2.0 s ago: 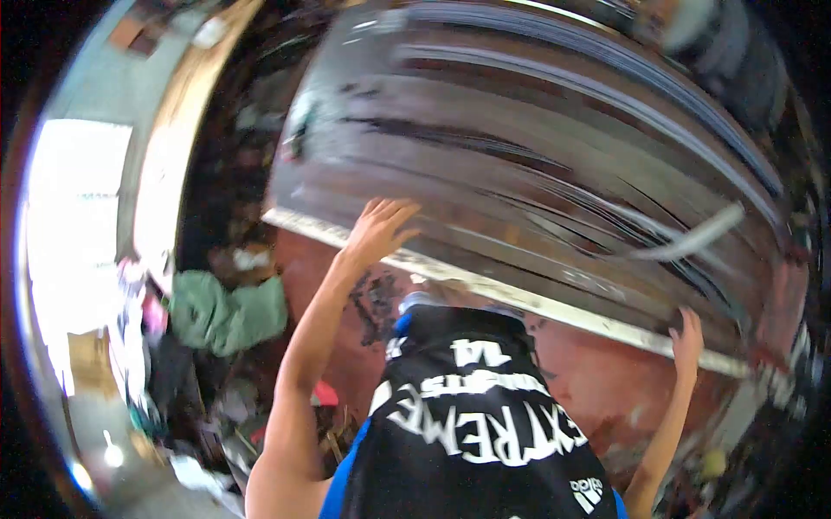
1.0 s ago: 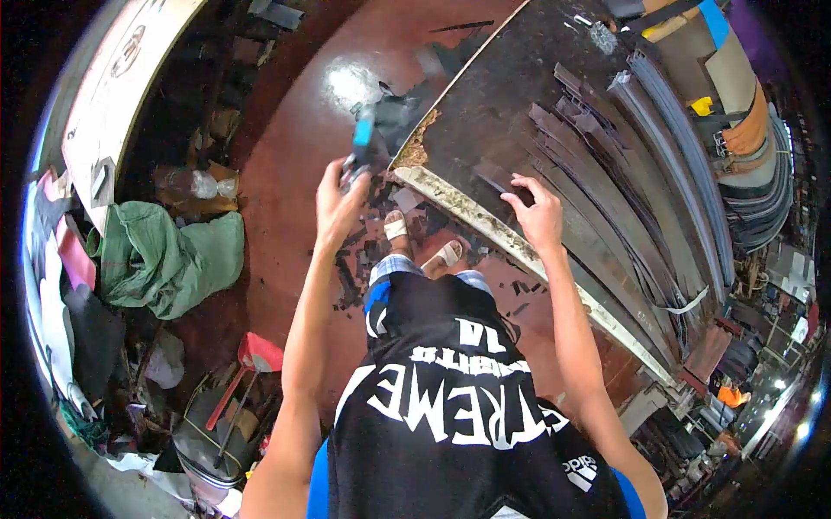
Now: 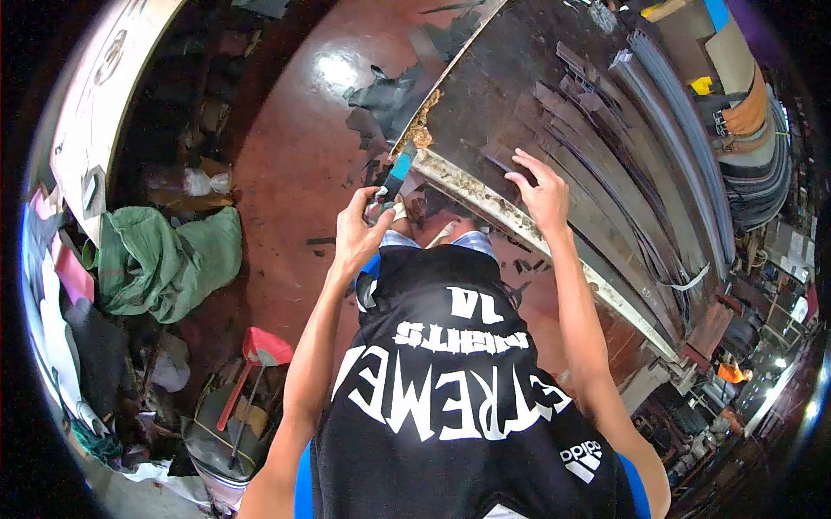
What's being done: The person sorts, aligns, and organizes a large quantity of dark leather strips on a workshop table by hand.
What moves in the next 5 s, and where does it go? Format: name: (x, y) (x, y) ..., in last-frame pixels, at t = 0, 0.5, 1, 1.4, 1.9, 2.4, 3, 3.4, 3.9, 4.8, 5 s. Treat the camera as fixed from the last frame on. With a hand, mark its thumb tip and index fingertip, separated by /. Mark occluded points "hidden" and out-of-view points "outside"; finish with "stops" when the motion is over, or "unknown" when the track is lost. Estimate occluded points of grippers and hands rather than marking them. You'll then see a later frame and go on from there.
knife with teal-taped handle: (393, 180) (409, 184) (413, 180) (478, 165) (522, 133) (527, 116) (519, 107) (510, 120) (519, 112) (533, 106) (531, 109)
stack of dark leather strips: (600, 247) (600, 247) (600, 247) (600, 247) (600, 247) (572, 267) (571, 278) (576, 284) (574, 276) stops
left hand: (391, 212)/(378, 193) (402, 218)/(390, 196) (410, 212)/(397, 188) (455, 203)/(456, 170) (475, 191)/(484, 161) (482, 190)/(489, 155) (473, 185)/(479, 153) (476, 192)/(480, 156) (483, 191)/(489, 155) (491, 186)/(495, 152) (492, 188)/(492, 154)

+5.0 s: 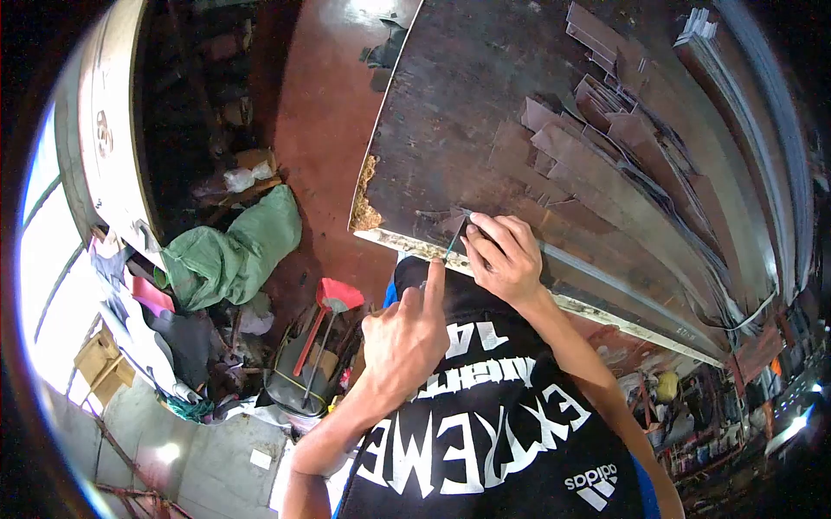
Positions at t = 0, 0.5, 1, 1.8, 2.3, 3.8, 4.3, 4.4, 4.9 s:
knife with teal-taped handle: (452, 243) (455, 241) (460, 227) (448, 248) (456, 233) (452, 239) (437, 253) (442, 251) (450, 242)
left hand: (428, 311)/(432, 262) (439, 312)/(436, 257) (446, 305)/(442, 241) (427, 312)/(435, 260) (434, 296)/(441, 244) (431, 299)/(436, 249) (417, 301)/(421, 261) (425, 306)/(430, 264) (442, 305)/(442, 254)

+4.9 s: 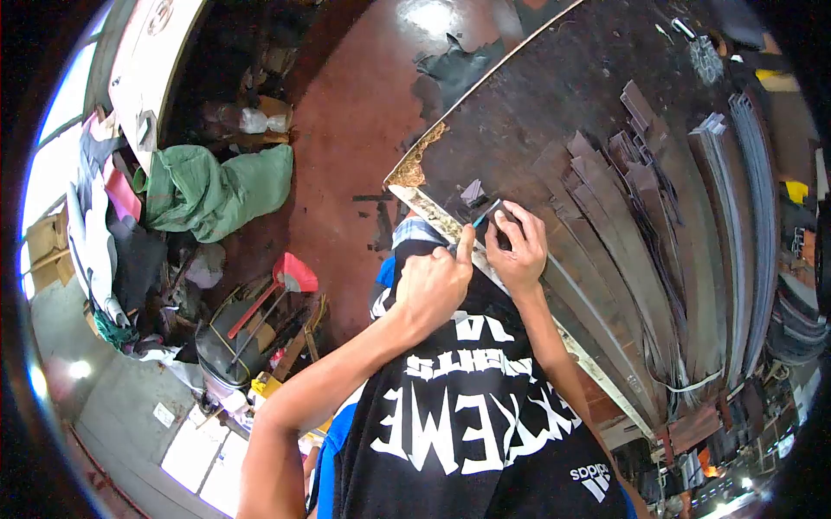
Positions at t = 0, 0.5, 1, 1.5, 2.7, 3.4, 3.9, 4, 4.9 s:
knife with teal-taped handle: (480, 219) (475, 219) (486, 216) (478, 216) (424, 218) (354, 275) (331, 303) (331, 298) (519, 167)
stack of dark leather strips: (584, 300) (590, 294) (582, 299) (587, 297) (585, 289) (591, 270) (605, 296) (612, 288) (592, 297)
left hand: (453, 274)/(470, 227) (441, 257)/(460, 218) (460, 262)/(477, 218) (443, 257)/(462, 216) (395, 249)/(422, 218) (333, 292)/(349, 274) (325, 328)/(325, 306) (325, 324)/(325, 302) (504, 180)/(476, 142)
right hand: (495, 228)/(500, 216) (495, 226)/(500, 216) (495, 226)/(500, 215) (494, 225)/(501, 215) (494, 224)/(503, 211) (435, 255)/(454, 231) (424, 257)/(449, 234) (431, 240)/(470, 217) (521, 262)/(543, 242)

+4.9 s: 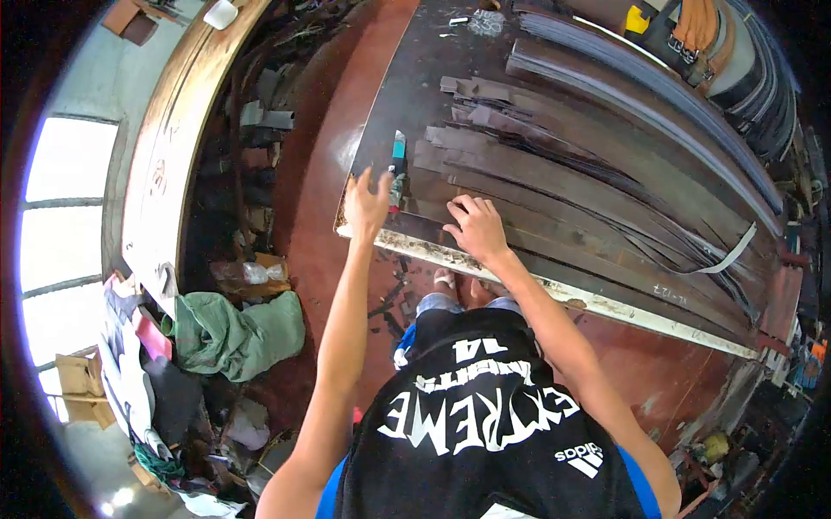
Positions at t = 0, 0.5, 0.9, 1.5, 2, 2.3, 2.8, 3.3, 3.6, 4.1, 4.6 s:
knife with teal-taped handle: (397, 166) (390, 127) (389, 139) stops
stack of dark leather strips: (571, 257) (565, 264) (584, 270) (584, 270) (584, 270) (585, 268) (573, 262) (597, 279) (603, 270) (590, 277) (590, 277)
leather template strip marked XL-127: (610, 275) (610, 275) (615, 287) (603, 299) (594, 296) stops
left hand: (389, 176)/(366, 168) (396, 151)/(385, 136) (392, 234)/(393, 229) (365, 221)/(365, 217) (364, 218)/(358, 205) (534, 242)/(540, 230) (532, 249)/(534, 229) (532, 257)/(538, 238) (526, 251)/(535, 233) stops
right hand: (446, 231)/(450, 206) (439, 242)/(444, 220) (480, 263)/(481, 235) (738, 349)/(741, 339) (731, 348)/(735, 335) (690, 308)/(693, 295) (683, 309)/(688, 290) (679, 314)/(686, 299) (681, 306)/(690, 293) (746, 233)/(750, 241) (753, 274)/(753, 275)

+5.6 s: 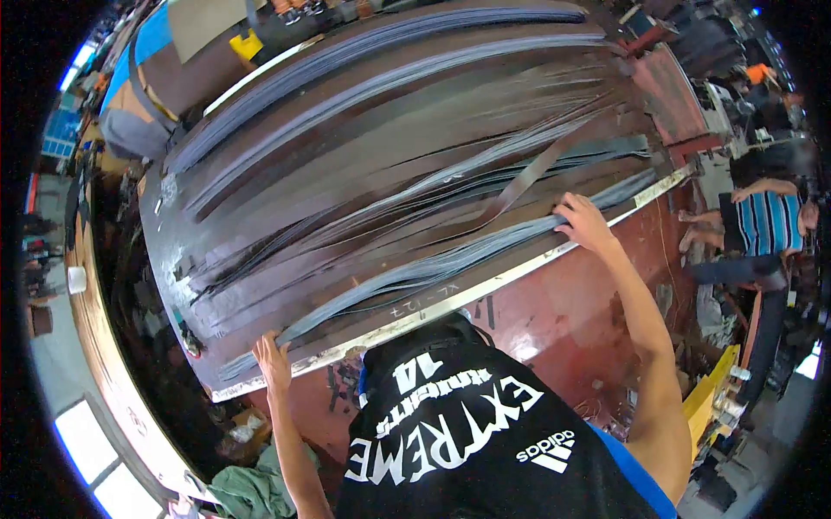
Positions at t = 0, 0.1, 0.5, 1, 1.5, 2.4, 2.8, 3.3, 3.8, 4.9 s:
stack of dark leather strips: (415, 272) (413, 273) (413, 277) (416, 247) (375, 111) (380, 147) (384, 152) (391, 137) (406, 131) (418, 125)
left hand: (285, 344)/(274, 333) (286, 344)/(276, 332) (280, 350)/(267, 338) (243, 327)/(230, 312) (231, 199)/(220, 185) (229, 206)/(220, 197) (231, 204)/(222, 197) (245, 190)/(237, 182) (239, 197)/(233, 188) (237, 199)/(231, 191)
right hand: (559, 230)/(557, 212) (567, 228)/(567, 212) (580, 221)/(580, 207) (644, 155)/(640, 136) (582, 54)/(579, 40) (558, 62)/(556, 49) (553, 65)/(549, 52) (548, 58)/(549, 47) (567, 66)/(563, 48) (596, 66)/(588, 45)

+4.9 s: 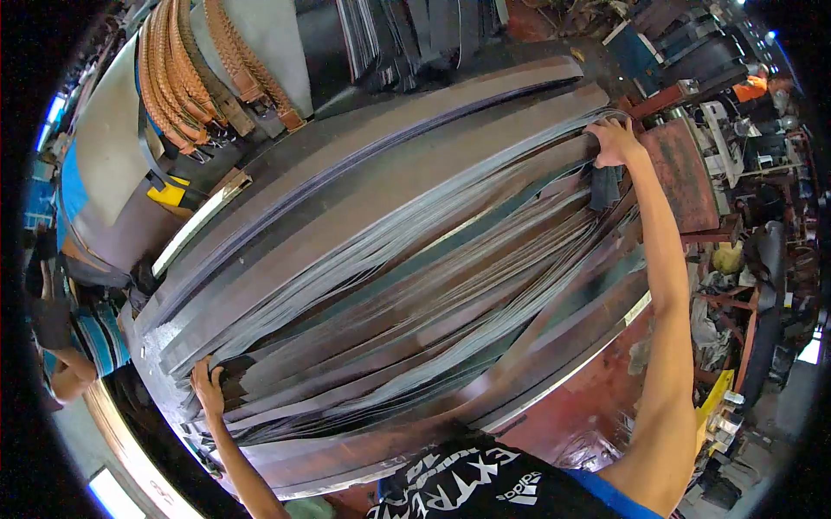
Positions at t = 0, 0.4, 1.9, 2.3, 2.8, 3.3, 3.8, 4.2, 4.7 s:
stack of dark leather strips: (383, 240) (379, 244) (334, 286) (296, 301) (278, 317) (252, 336) (239, 340) (237, 348) (239, 347)
left hand: (215, 369)/(207, 358) (215, 370)/(206, 359) (221, 373)/(212, 364) (221, 372)/(211, 361) (224, 369)/(213, 354) (205, 376)/(187, 366) (187, 388)/(175, 376) stops
right hand: (597, 165)/(588, 129) (588, 166)/(586, 133) (275, 350)/(260, 325) (244, 372)/(226, 348) (241, 362)/(232, 347) stops

